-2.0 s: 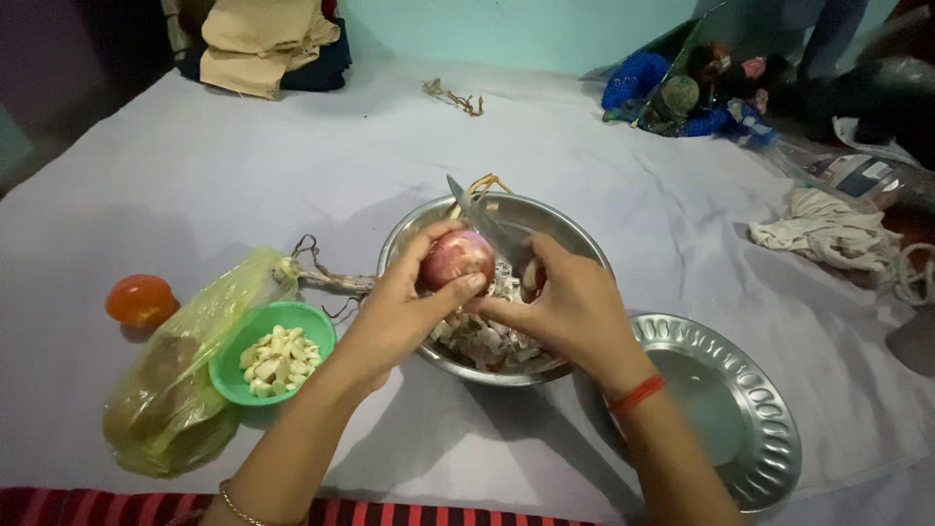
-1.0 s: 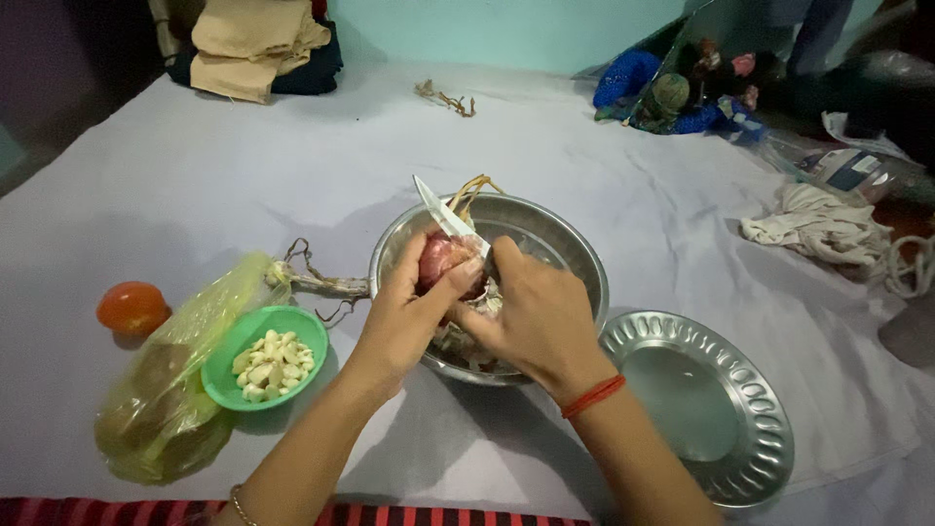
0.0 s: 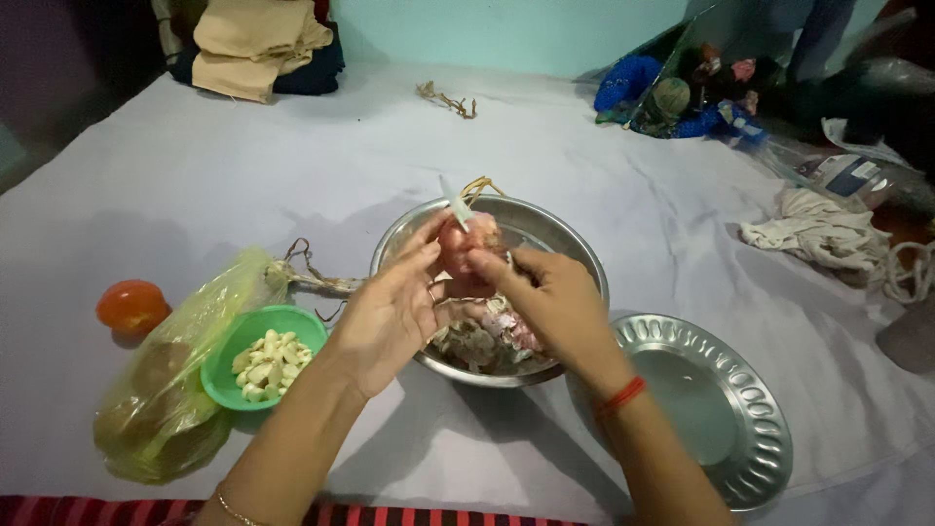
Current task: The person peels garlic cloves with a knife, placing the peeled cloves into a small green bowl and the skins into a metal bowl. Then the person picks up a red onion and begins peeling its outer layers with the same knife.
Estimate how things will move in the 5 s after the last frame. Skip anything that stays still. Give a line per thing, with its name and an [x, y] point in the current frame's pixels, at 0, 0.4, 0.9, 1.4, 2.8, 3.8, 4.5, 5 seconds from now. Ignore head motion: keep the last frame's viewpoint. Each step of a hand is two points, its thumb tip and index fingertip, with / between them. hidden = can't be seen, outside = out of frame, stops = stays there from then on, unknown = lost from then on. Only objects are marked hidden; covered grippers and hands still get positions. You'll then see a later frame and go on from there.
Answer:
red onion: [465, 248] [458, 264] [427, 260] [441, 266] [423, 248] [444, 266] [440, 267] [415, 244]
small kitchen knife: [479, 243] [488, 224] [513, 266] [532, 249] [470, 267] [474, 262] [471, 256] [492, 238]
left hand: [432, 240]/[459, 211] [462, 268]/[441, 239] [449, 293]/[426, 229] [456, 313]/[443, 235] [456, 262]/[438, 230] [413, 245]/[454, 245] [413, 240]/[455, 232] [376, 227]/[415, 223]
right hand: [482, 262]/[491, 290] [494, 248]/[500, 273] [500, 279]/[549, 284] [504, 262]/[553, 267] [461, 284]/[505, 309] [444, 299]/[476, 302] [464, 270]/[487, 304] [485, 270]/[512, 275]

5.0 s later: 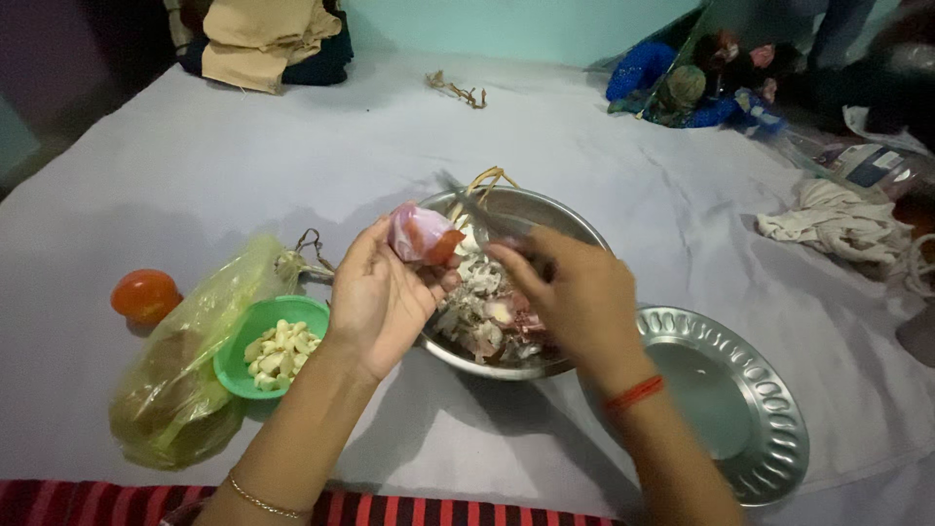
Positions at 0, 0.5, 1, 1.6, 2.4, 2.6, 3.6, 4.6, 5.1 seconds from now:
red onion: [424, 235] [457, 246] [431, 234] [461, 254] [426, 237] [427, 238] [458, 260] [451, 238] [434, 243]
small kitchen knife: [501, 229] [506, 235] [525, 226] [501, 240] [541, 254] [527, 254] [484, 255] [473, 274] [534, 263]
left hand: [384, 217]/[423, 214] [418, 224]/[461, 226] [392, 210]/[437, 224] [438, 240]/[460, 232] [397, 218]/[426, 213] [418, 225]/[434, 214] [430, 237]/[474, 226] [419, 224]/[444, 217] [399, 228]/[438, 214]
right hand: [495, 262]/[521, 267] [485, 253]/[519, 280] [517, 249]/[541, 270] [467, 279]/[524, 290] [524, 277]/[553, 258] [533, 248]/[549, 292] [470, 274]/[497, 304] [457, 294]/[484, 287] [517, 279]/[560, 288]

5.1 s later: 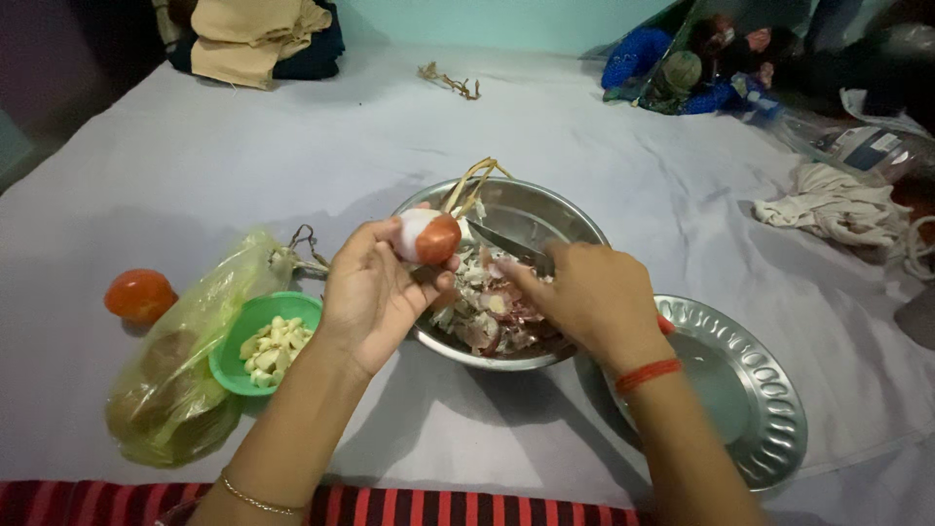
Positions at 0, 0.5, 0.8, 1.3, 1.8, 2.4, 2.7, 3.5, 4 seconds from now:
red onion: [427, 237] [449, 245] [456, 251] [459, 253] [454, 249] [450, 231] [428, 227] [466, 241] [468, 241]
small kitchen knife: [529, 256] [526, 228] [486, 241] [491, 237] [479, 245] [498, 231] [526, 243] [499, 236] [504, 228]
left hand: [390, 222]/[430, 208] [420, 227]/[461, 212] [424, 224]/[475, 203] [427, 225]/[477, 213] [426, 227]/[470, 210] [430, 218]/[447, 202] [403, 220]/[412, 196] [433, 232]/[459, 205] [446, 229]/[469, 201]
right hand: [512, 272]/[556, 280] [486, 261]/[531, 277] [454, 283]/[503, 271] [456, 290]/[516, 286] [464, 266]/[504, 278] [486, 243]/[505, 265] [502, 264]/[535, 255] [471, 270]/[495, 278] [498, 241]/[503, 281]

